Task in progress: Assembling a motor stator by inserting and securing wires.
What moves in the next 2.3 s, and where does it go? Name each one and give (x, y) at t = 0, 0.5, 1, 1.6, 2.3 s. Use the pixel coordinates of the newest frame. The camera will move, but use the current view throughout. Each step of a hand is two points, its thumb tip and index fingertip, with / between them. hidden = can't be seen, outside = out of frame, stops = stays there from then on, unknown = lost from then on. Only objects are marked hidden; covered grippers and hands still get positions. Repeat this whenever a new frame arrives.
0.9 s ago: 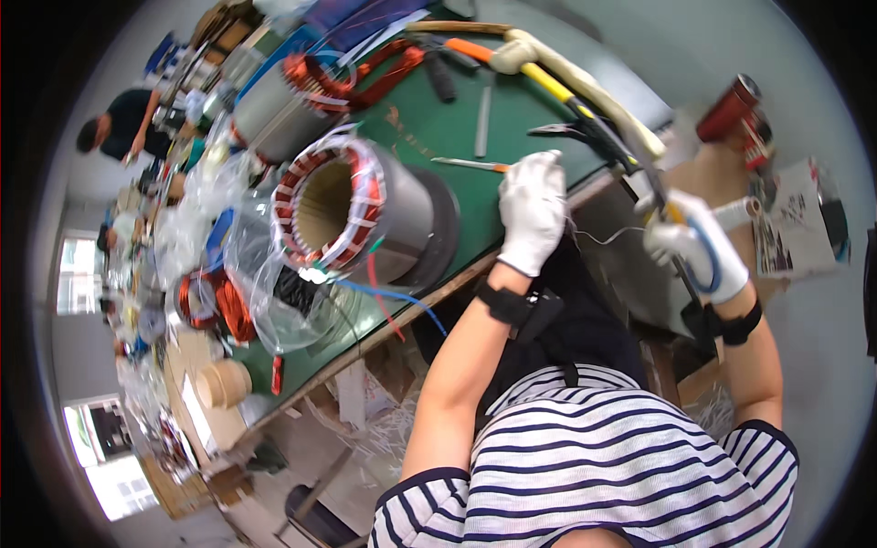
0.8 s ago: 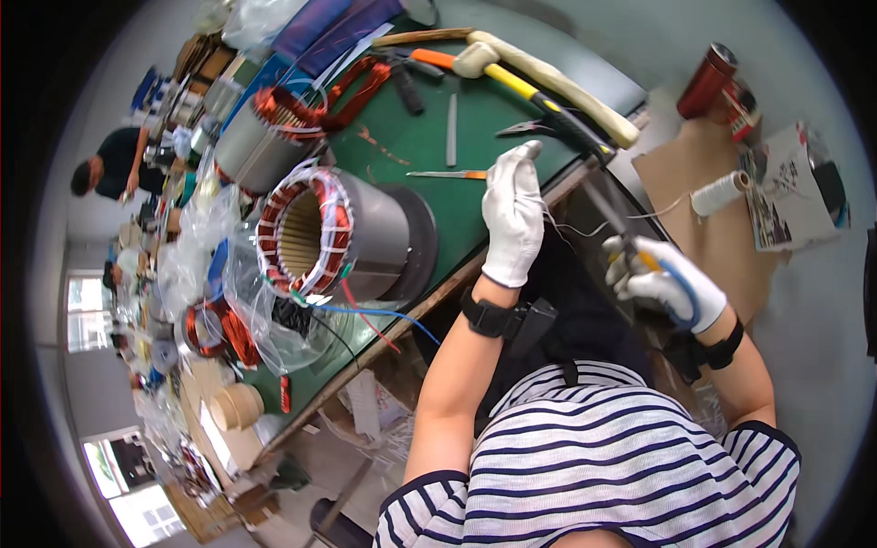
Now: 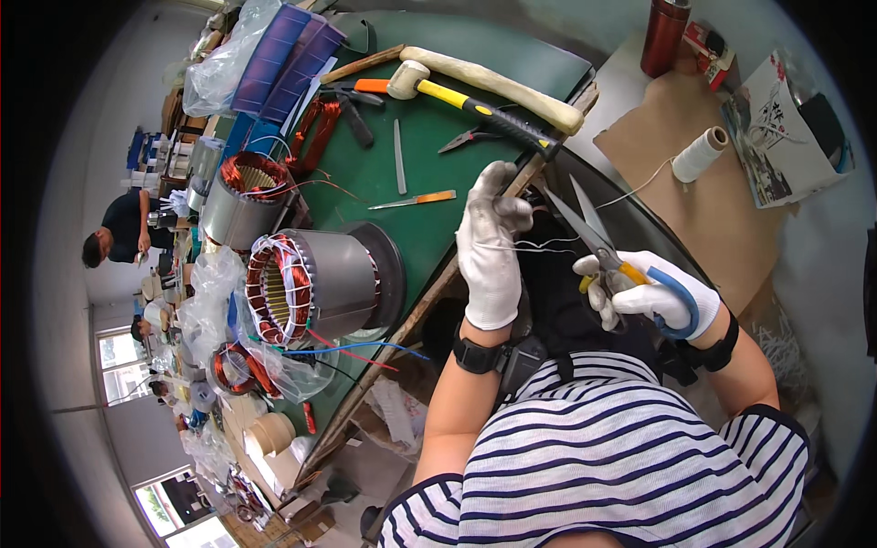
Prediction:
scissors with blue and yellow handles: (618, 269) (621, 265) (682, 247) (368, 153) (368, 153)
white binding string: (555, 241) (555, 205) (635, 193) (501, 278) (493, 161)
left hand: (468, 201)/(496, 167) (489, 211)/(498, 158) (647, 240)/(650, 231) (456, 246)/(446, 233) (434, 134)/(432, 136)
right hand: (613, 307)/(579, 273) (615, 302)/(583, 272) (721, 228)/(657, 247) (452, 224)/(450, 212) (525, 151)/(522, 163)

